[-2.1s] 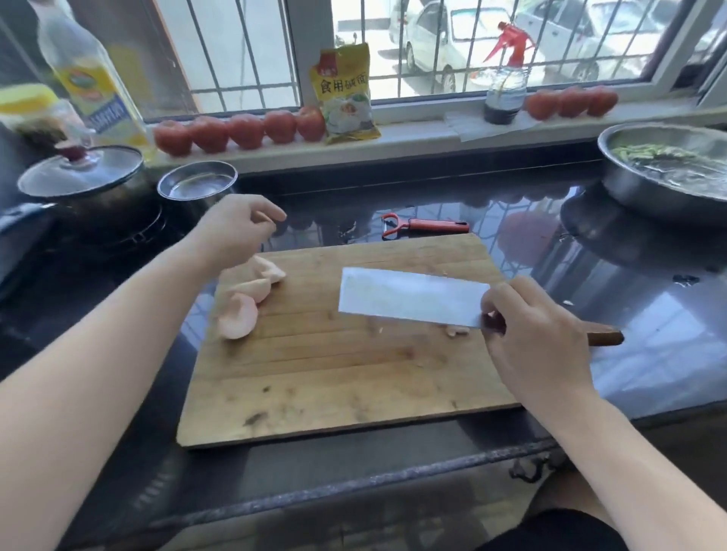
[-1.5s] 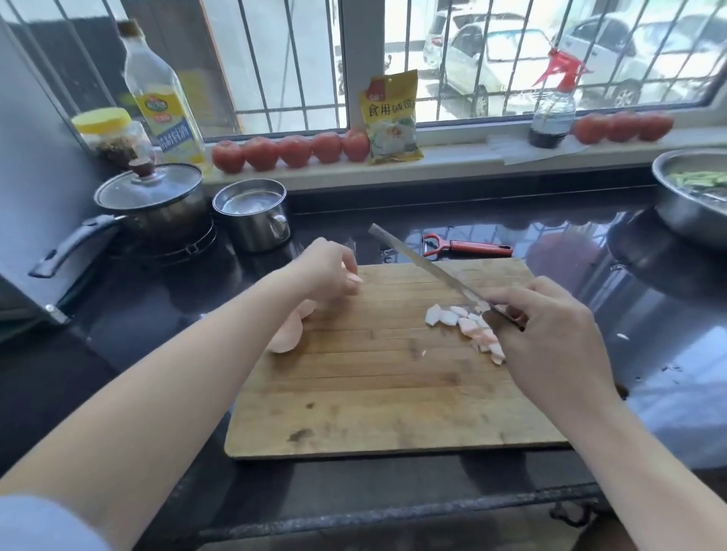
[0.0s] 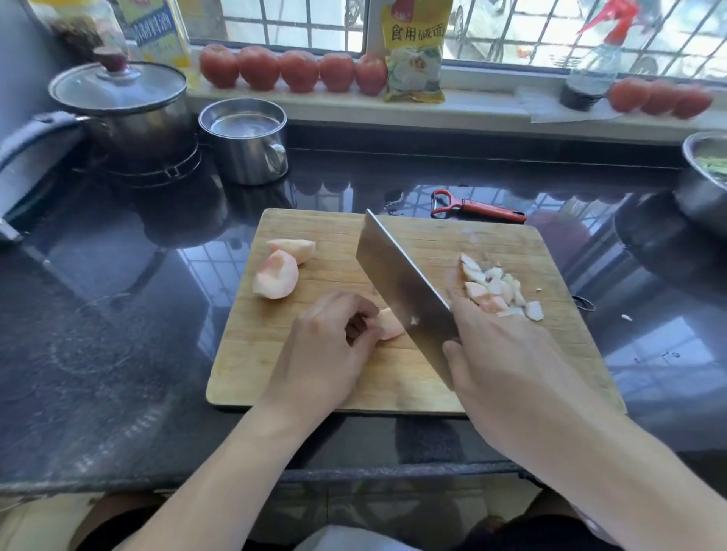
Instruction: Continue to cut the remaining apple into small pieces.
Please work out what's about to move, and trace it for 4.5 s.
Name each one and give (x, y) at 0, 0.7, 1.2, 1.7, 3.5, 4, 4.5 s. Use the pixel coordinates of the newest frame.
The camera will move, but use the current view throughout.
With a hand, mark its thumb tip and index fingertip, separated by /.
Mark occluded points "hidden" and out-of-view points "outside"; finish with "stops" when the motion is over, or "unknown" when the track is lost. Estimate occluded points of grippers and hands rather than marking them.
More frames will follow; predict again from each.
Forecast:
steel cleaver with wooden handle: (418, 309) (388, 296) (518, 279) (526, 280) (436, 294) (436, 314) (411, 291)
peeled apple wedge: (386, 325) (369, 323) (388, 293) hidden (325, 313) stops
small peeled apple chunk: hidden hidden hidden (413, 320) (417, 334) stops
left hand: (376, 327)/(378, 321) (363, 322)/(363, 320) (391, 306)/(391, 292) (420, 315)/(424, 310) (410, 334)/(403, 343) (411, 339)/(404, 344) (406, 334)/(399, 344)
right hand: (455, 336)/(456, 338) (423, 320)/(423, 330) (526, 298)/(509, 293) (536, 307)/(517, 302) (476, 322)/(490, 333) (479, 348)/(479, 343) (450, 325)/(451, 328)

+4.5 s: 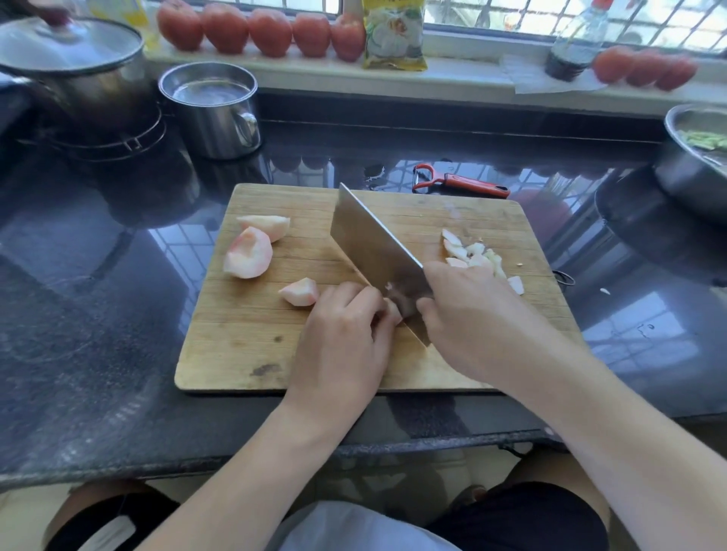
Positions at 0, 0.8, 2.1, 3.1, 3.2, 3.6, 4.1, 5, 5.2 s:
steel cleaver with wooden handle: (389, 267) (419, 290) (407, 284) (417, 284) (407, 291) (416, 286) (416, 300) (483, 249) (489, 262)
small peeled apple chunk: (392, 310) (392, 310) (384, 314) (398, 317) hidden hidden hidden (426, 291) (431, 287)
left hand: (385, 313)/(377, 323) (388, 316)/(379, 321) (383, 311)/(380, 321) (380, 309)/(374, 324) (381, 310)/(373, 323) (377, 311)/(369, 326) (379, 310)/(372, 324) (418, 287)/(406, 296) (377, 243)/(383, 252)
right hand: (428, 301)/(430, 304) (456, 323)/(470, 337) (441, 317)/(458, 328) (454, 318)/(481, 333) (446, 320)/(471, 339) (450, 324)/(462, 336) (447, 335)/(464, 349) (509, 274)/(515, 289) (520, 286)/(524, 300)

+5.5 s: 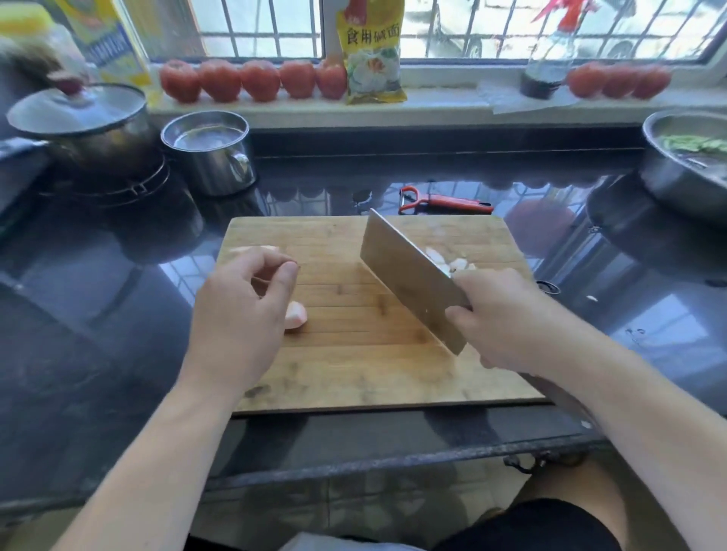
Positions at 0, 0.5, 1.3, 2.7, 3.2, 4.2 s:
steel cleaver with wooden handle: (423, 286) (453, 329) (464, 338) (391, 292) (400, 270) (397, 346)
peeled apple wedge: (294, 316) hidden hidden (354, 343) (354, 355) (366, 333)
small peeled apple chunk: (421, 303) (440, 303) hidden hidden hidden hidden
left hand: (290, 261)/(299, 272) (420, 270)/(418, 282) (424, 244)/(458, 243) (358, 331)/(347, 330) (331, 334)/(318, 358) (377, 319)/(361, 346)
right hand: (451, 300)/(460, 313) (543, 322)/(517, 330) (562, 341)/(545, 346) (429, 336)/(437, 362) (431, 318)/(440, 336) (489, 419)/(467, 396)

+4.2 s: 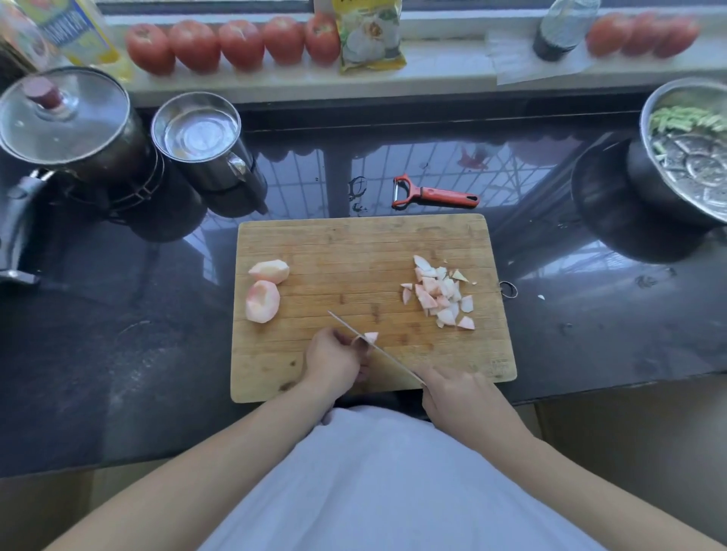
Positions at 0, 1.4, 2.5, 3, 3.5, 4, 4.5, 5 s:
steel cleaver with wooden handle: (386, 356) (362, 324) (378, 333) (382, 350) (384, 350) (380, 351) (386, 353) (358, 334)
left hand: (372, 334)/(359, 347) (371, 344)/(352, 346) (367, 344)/(349, 347) (370, 344)/(349, 345) (366, 346)/(350, 346) (362, 347)/(351, 345) (370, 341)/(358, 353) (359, 351)/(361, 351)
right hand: (443, 409)/(430, 399) (403, 355)/(405, 370) (412, 366)/(418, 380) (422, 376)/(427, 388) (426, 380)/(432, 388) (422, 376)/(426, 388) (428, 383)/(434, 391) (402, 363)/(403, 374)

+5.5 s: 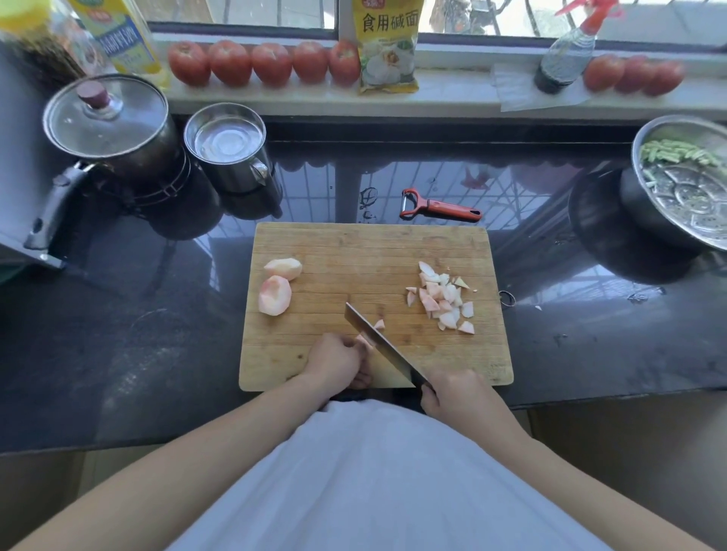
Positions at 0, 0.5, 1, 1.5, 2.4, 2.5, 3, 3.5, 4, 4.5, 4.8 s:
steel cleaver with wooden handle: (392, 352) (391, 356) (363, 335) (391, 357) (365, 339) (366, 330) (364, 343) (405, 317) (447, 331) (448, 337) (422, 335)
peeled apple wedge: (363, 342) (360, 340) (359, 341) (359, 342) (364, 339) (364, 339) (367, 337) (394, 305) hidden hidden hidden
left hand: (362, 339)/(367, 357) (362, 350)/(370, 356) (365, 350)/(375, 353) (361, 345)/(369, 356) (359, 349)/(371, 353) (360, 345)/(370, 355) (302, 323)/(311, 326) (294, 297)/(304, 294) (434, 317)/(441, 302) (444, 306)/(455, 300) (351, 258)/(374, 262)
right hand: (427, 382)/(434, 389) (430, 387)/(434, 392) (405, 365)/(408, 380) (430, 389)/(429, 394) (407, 369)/(410, 382) (407, 361)/(409, 375) (398, 361)/(405, 377) (459, 342)/(446, 332) (499, 355)/(481, 352) (498, 365)/(476, 353) (494, 379)/(478, 363)

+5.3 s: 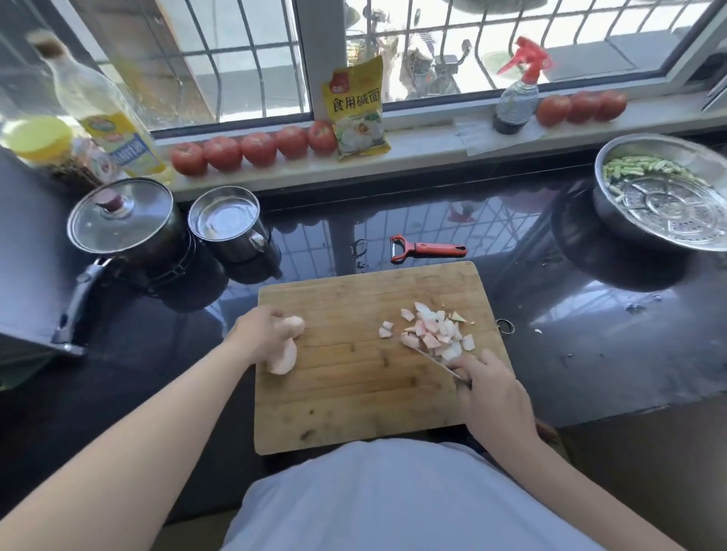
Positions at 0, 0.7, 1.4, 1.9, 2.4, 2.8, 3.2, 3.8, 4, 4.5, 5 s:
steel cleaver with wooden handle: (441, 365) (373, 369) (355, 380) (386, 375) (424, 371) (408, 374) (407, 378) (403, 377) (400, 386) (398, 385) (395, 375)
peeled apple wedge: (290, 326) (342, 380) (344, 376) (328, 388) (367, 380) stops
left hand: (299, 327)/(287, 323) (343, 382)/(333, 382) (351, 368)/(337, 374) (311, 377)/(314, 376) (350, 363)/(353, 350) (360, 366)/(354, 355) (364, 374)/(348, 386) (362, 368)/(355, 372) (366, 368)/(356, 373) (362, 382)/(358, 378) (361, 382)/(364, 386)
right hand: (465, 385)/(447, 372) (407, 392)/(422, 411) (406, 403)/(401, 409) (420, 401)/(432, 421) (454, 404)/(463, 419) (439, 405)/(450, 425) (439, 409)/(452, 429) (434, 409)/(447, 427) (436, 412)/(446, 427) (442, 414)/(445, 425) (427, 403)/(439, 420)

